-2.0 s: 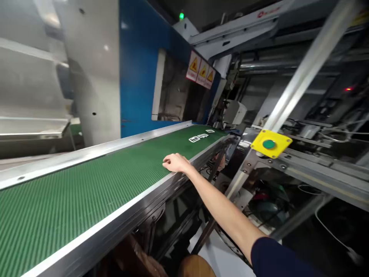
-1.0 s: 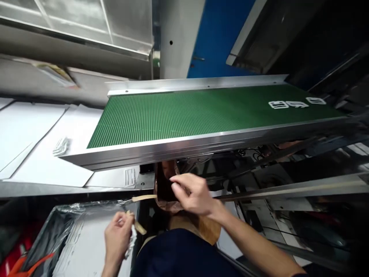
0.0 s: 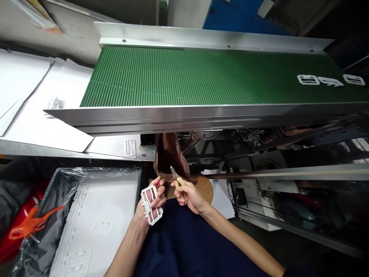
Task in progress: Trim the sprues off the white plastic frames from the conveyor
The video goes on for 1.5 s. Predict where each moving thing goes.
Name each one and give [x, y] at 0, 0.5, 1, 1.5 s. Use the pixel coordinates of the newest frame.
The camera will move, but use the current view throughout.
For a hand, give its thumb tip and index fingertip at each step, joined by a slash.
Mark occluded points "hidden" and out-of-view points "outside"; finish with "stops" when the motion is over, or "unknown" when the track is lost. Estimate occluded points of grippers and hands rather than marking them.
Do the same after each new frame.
cutting pliers with beige handles: [178, 179] [157, 181] [162, 175] [161, 176]
white plastic frame: [152, 205] [160, 212] stops
left hand: [160, 181]/[162, 186] [171, 193]/[172, 198] [167, 196]/[173, 199] [170, 193]/[170, 197]
right hand: [177, 188]/[172, 186] [160, 193]/[158, 188] stops

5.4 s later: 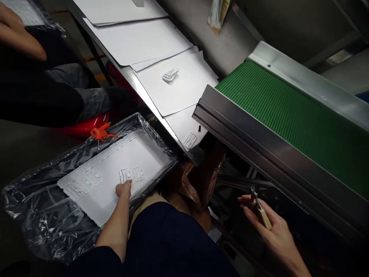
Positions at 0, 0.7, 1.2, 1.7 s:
cutting pliers with beige handles: [260, 210] [222, 192] [210, 178] [179, 123]
white plastic frame: [125, 176] [130, 173] [135, 173] [140, 173]
white plastic frame: [138, 174] [138, 174] [142, 173] [148, 171]
right hand: [247, 210]/[244, 198] [215, 195]/[213, 185] [207, 179]/[206, 172] [174, 126]/[181, 122]

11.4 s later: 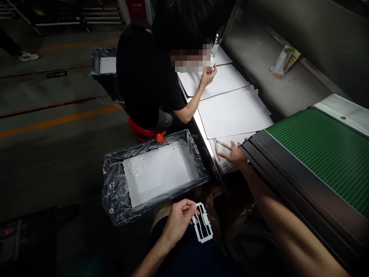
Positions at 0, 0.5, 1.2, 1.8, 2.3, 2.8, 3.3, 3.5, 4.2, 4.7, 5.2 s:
cutting pliers with beige handles: [221, 148] [220, 148] [230, 180] [291, 223] [288, 240] [286, 258] outside outside outside outside outside
white plastic frame: [202, 222] [196, 216] [198, 196] [249, 207] [268, 232] [262, 256] outside outside outside outside [267, 262]
left hand: [197, 205]/[199, 210] [192, 200]/[193, 204] [193, 186]/[193, 185] [250, 198]/[243, 193] [268, 219]/[250, 213] [254, 230]/[253, 234] [270, 258]/[259, 258] [279, 267]/[265, 265] outside/[272, 273] outside/[273, 276] [280, 251]/[281, 259]
right hand: [219, 154]/[231, 143] [217, 156]/[225, 147] [231, 191]/[221, 185] [280, 228]/[271, 223] unknown

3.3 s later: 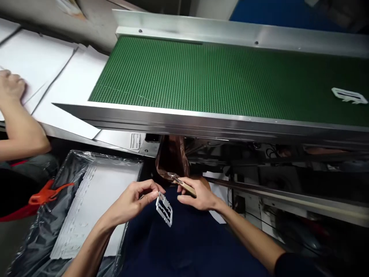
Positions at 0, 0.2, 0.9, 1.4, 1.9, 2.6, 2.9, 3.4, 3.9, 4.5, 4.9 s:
cutting pliers with beige handles: [184, 185] [188, 190] [188, 193] [192, 193] [205, 180] [201, 182] [201, 182] [207, 174] [204, 177] [186, 170] [184, 171]
white plastic frame: [164, 209] [167, 211] [172, 212] [175, 212] [171, 190] [174, 192] [174, 191] [174, 180] [173, 180] [179, 192] [178, 192]
left hand: [160, 193]/[159, 200] [164, 193]/[164, 199] [174, 191]/[166, 200] [176, 190]/[171, 198] [173, 174]/[181, 174] [177, 172]/[186, 177] [176, 171]/[186, 176] [175, 163]/[187, 162] [173, 163]/[186, 162] [184, 176]/[195, 182] [184, 176]/[194, 182]
right hand: [179, 201]/[175, 187] [195, 199]/[186, 182] [202, 198]/[192, 184] [202, 192]/[202, 189] [206, 184]/[206, 179] [206, 188]/[205, 178] [206, 185]/[207, 182] [202, 178]/[203, 181] [199, 179]/[199, 176] [199, 182]/[190, 174] [198, 183]/[189, 174]

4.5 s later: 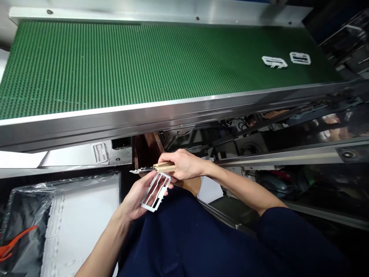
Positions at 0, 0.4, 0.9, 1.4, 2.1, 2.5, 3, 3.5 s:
cutting pliers with beige handles: [156, 168] [155, 170] [153, 171] [160, 162] [156, 167] [155, 169] [178, 154] [199, 158]
white plastic frame: [156, 192] [156, 192] [154, 191] [154, 189] [156, 189] [155, 189] [154, 183] [158, 175]
left hand: [158, 174]/[170, 176] [158, 174]/[170, 176] [159, 174]/[168, 175] [159, 170]/[171, 172] [160, 170]/[172, 171] [162, 173]/[171, 174] [159, 166]/[171, 169] [160, 158]/[174, 159]
right hand: [173, 176]/[162, 170] [173, 176]/[161, 170] [169, 177]/[159, 171] [170, 170]/[163, 165] [173, 172]/[162, 169] [171, 176]/[162, 170] [179, 161]/[178, 159] [195, 166]/[193, 158]

